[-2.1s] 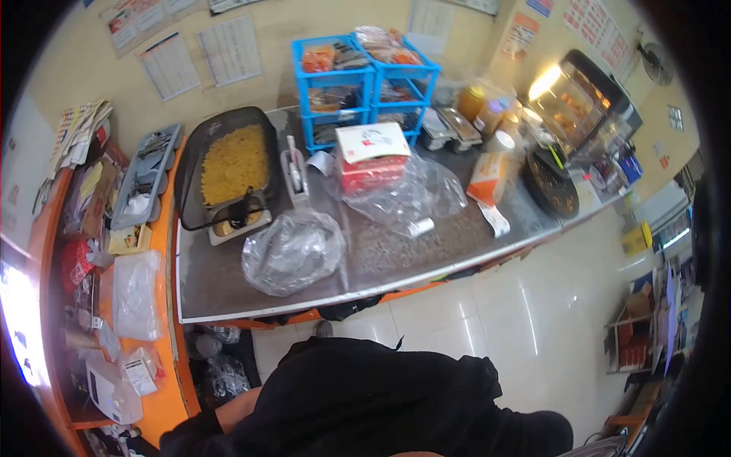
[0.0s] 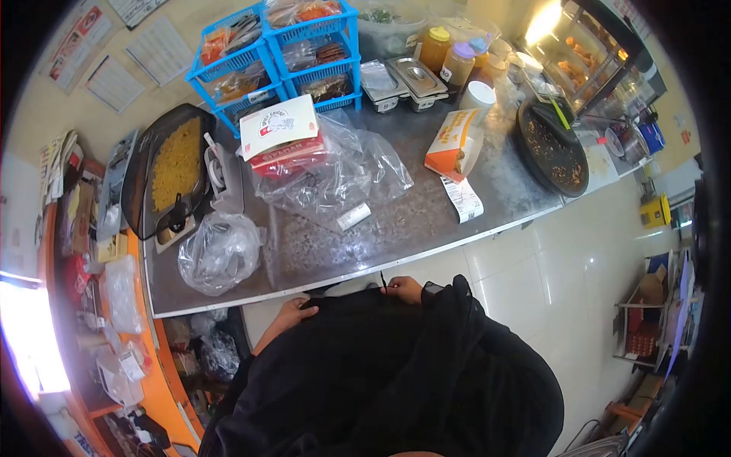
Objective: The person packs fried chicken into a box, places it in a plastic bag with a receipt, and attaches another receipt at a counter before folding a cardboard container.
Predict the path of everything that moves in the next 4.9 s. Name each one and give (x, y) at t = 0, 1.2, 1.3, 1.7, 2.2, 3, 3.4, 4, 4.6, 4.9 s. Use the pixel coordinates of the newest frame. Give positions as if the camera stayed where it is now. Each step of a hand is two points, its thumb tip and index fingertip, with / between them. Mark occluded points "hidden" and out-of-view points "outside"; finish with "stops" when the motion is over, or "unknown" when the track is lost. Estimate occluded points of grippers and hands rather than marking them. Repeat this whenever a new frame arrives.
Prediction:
left hand: (317, 311)/(309, 308) (274, 361)/(276, 361) (273, 358)/(276, 358) (258, 309)/(262, 313) (251, 340)/(234, 333) (192, 370)/(188, 364) (191, 352)/(187, 358) (192, 352)/(181, 339) (218, 341)/(230, 320) (259, 323)/(279, 300)
right hand: (381, 293)/(388, 294) (448, 344)/(448, 342) (451, 336)/(451, 333) (434, 290)/(440, 288) (261, 331)/(284, 344) (124, 335)/(129, 340) (131, 324)/(154, 328) (158, 321)/(172, 313) (191, 324)/(220, 338) (234, 315)/(249, 329)

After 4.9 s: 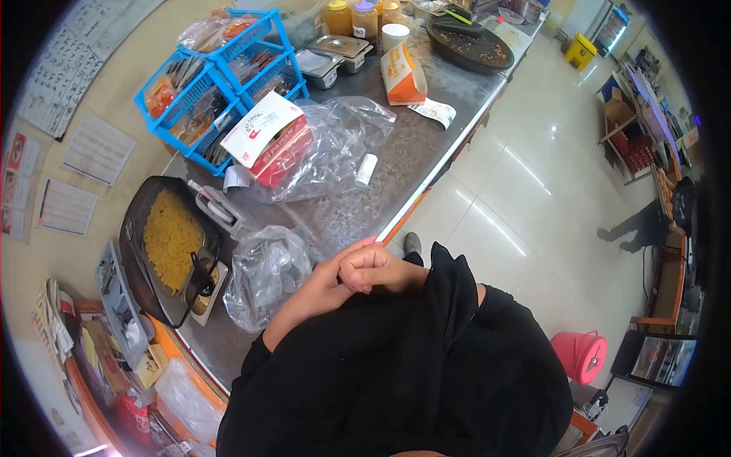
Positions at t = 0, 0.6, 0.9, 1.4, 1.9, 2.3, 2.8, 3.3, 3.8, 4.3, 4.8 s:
orange and white fried chicken box: (403, 75) (403, 75) (403, 75) (404, 76) (404, 92) (410, 97) (409, 102) (405, 106) (406, 109) (414, 98) (433, 90)
white printed receipt: (434, 111) (432, 108) (422, 113) (421, 129) (463, 135) (436, 112) (457, 59) (443, 109) (445, 115) (447, 115) hidden
left hand: (367, 279)/(371, 242) (394, 153)/(389, 143) (409, 95)/(395, 84) (402, 65)/(393, 62) (379, 82)/(377, 86) (395, 81)/(387, 78) (407, 108)/(371, 109) (391, 104)/(393, 115) (391, 105)/(390, 112) (407, 75)/(394, 67) (439, 88)/(408, 86)
right hand: (347, 275)/(366, 285) (428, 100)/(432, 91) (437, 107)/(441, 96) (437, 111)/(435, 105) (465, 109)/(460, 109) (429, 85)/(419, 85) (465, 29)/(472, 13) (437, 76)/(439, 82) (435, 85)/(440, 94) (444, 85)/(445, 87) (452, 108)/(444, 102)

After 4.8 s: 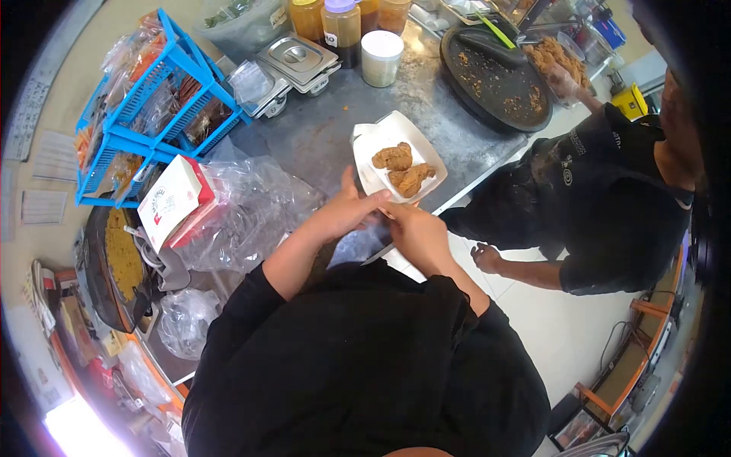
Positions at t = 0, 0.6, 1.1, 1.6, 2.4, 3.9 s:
white printed receipt: hidden hidden (441, 225) (465, 212) (458, 205) (458, 196)
left hand: (382, 195)/(351, 162) (344, 185)/(339, 182) (340, 185)/(341, 183) (342, 184)/(338, 181) (352, 166)/(346, 157) (353, 157)/(351, 152)
right hand: (394, 224)/(389, 208) (451, 218)/(447, 212) (450, 216)/(451, 210) (465, 184)/(459, 188) (433, 188)/(435, 188) (432, 175)/(432, 177)

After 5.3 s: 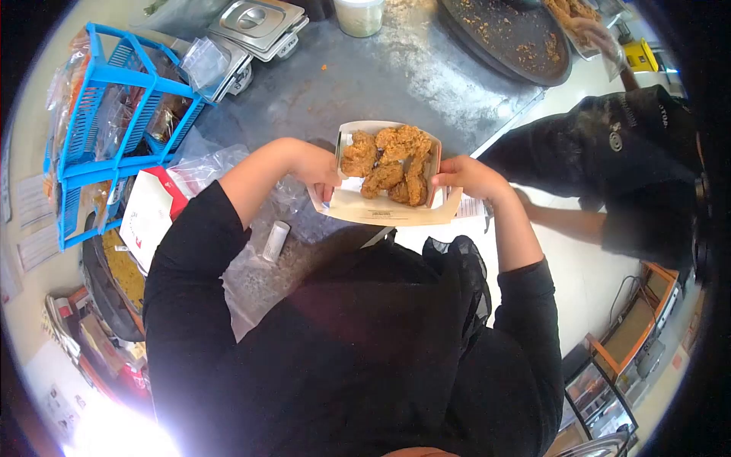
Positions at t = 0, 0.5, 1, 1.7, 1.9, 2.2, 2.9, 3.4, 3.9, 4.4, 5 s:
orange and white fried chicken box: (387, 171) (388, 165) (375, 208) (372, 202) (371, 196) (371, 197) (371, 198) (357, 229) (309, 285) (219, 352) (215, 352)
white printed receipt: (471, 207) (475, 196) (465, 220) (406, 256) (421, 244) (414, 253) (400, 234) (391, 248) (329, 307) (187, 336) (175, 331)
left hand: (337, 186)/(322, 197) (335, 168)/(322, 181) (333, 214)/(318, 222) (334, 222)/(324, 208) (336, 212)/(335, 202) (333, 214)/(314, 193) (355, 192)/(336, 164) (357, 218)/(335, 201) (304, 303)/(293, 258) (223, 366)/(206, 340) (215, 360)/(206, 338)
right hand: (434, 185)/(433, 168) (434, 185)/(429, 145) (429, 210)/(419, 171) (413, 209)/(424, 198) (406, 198)/(416, 187) (406, 197)/(428, 176) (400, 171)/(404, 146) (381, 193)/(385, 183) (320, 256)/(318, 242) (179, 296)/(181, 287) (150, 298)/(161, 293)

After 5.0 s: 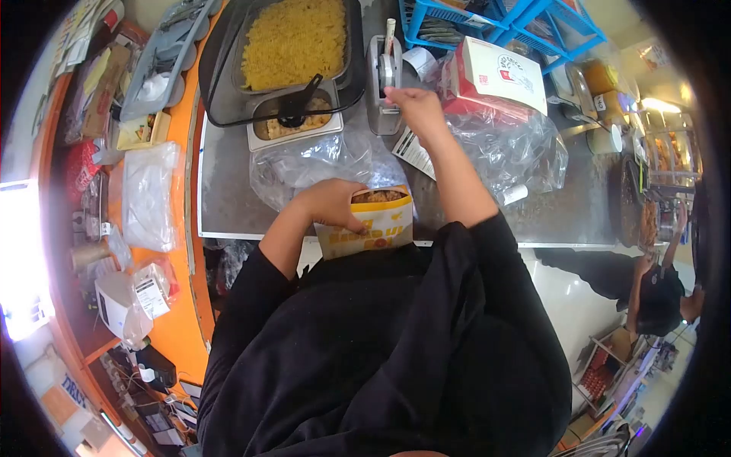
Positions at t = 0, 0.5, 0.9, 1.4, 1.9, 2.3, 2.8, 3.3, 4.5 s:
orange and white fried chicken box: (368, 222) (366, 223) (365, 227) (361, 228) (375, 231) (397, 213) (291, 172) (356, 215) (343, 245)
small clear plastic bag: (320, 163) (320, 163) (320, 163) (320, 163) (320, 163) (320, 173) (346, 204) (347, 204) (346, 192)
left hand: (361, 231)/(364, 198) (365, 231)/(371, 197) (356, 230)/(361, 204) (357, 228)/(360, 166) (365, 236)/(369, 167) (268, 169)/(253, 164) (283, 191)/(278, 179) (255, 201)/(269, 205) (337, 265)/(280, 205)
right hand: (386, 92)/(387, 105) (378, 181)/(376, 180) (363, 211)/(361, 198) (360, 217)/(355, 191) (391, 241)/(377, 201) (420, 216)/(395, 194) (324, 187)/(300, 142) (366, 214)/(342, 195) (323, 213)/(334, 179)

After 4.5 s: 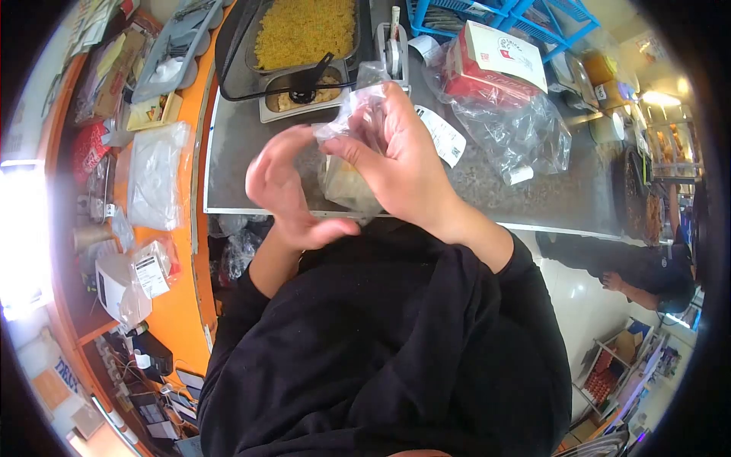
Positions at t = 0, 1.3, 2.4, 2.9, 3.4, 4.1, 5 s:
orange and white fried chicken box: (354, 181) (400, 165) (356, 166) (353, 161) (369, 169) (357, 173) (354, 171)
white printed receipt: (441, 135) (441, 135) (372, 179) (363, 179) (353, 177) (360, 180) (369, 172)
small clear plastic bag: (355, 154) (360, 155) (334, 163) (327, 160) (342, 165) stops
left hand: (347, 199)/(293, 136) (370, 132)/(370, 118) (344, 160)/(339, 164) (346, 167)/(338, 168) (348, 167)/(336, 164) (352, 176)/(338, 162) (346, 169)/(339, 169)
right hand: (335, 147)/(347, 114) (413, 147)/(396, 136) (383, 176)/(386, 174) (381, 157)/(384, 156) (395, 76)/(396, 86) (360, 149)/(364, 138) (407, 107)/(417, 113)

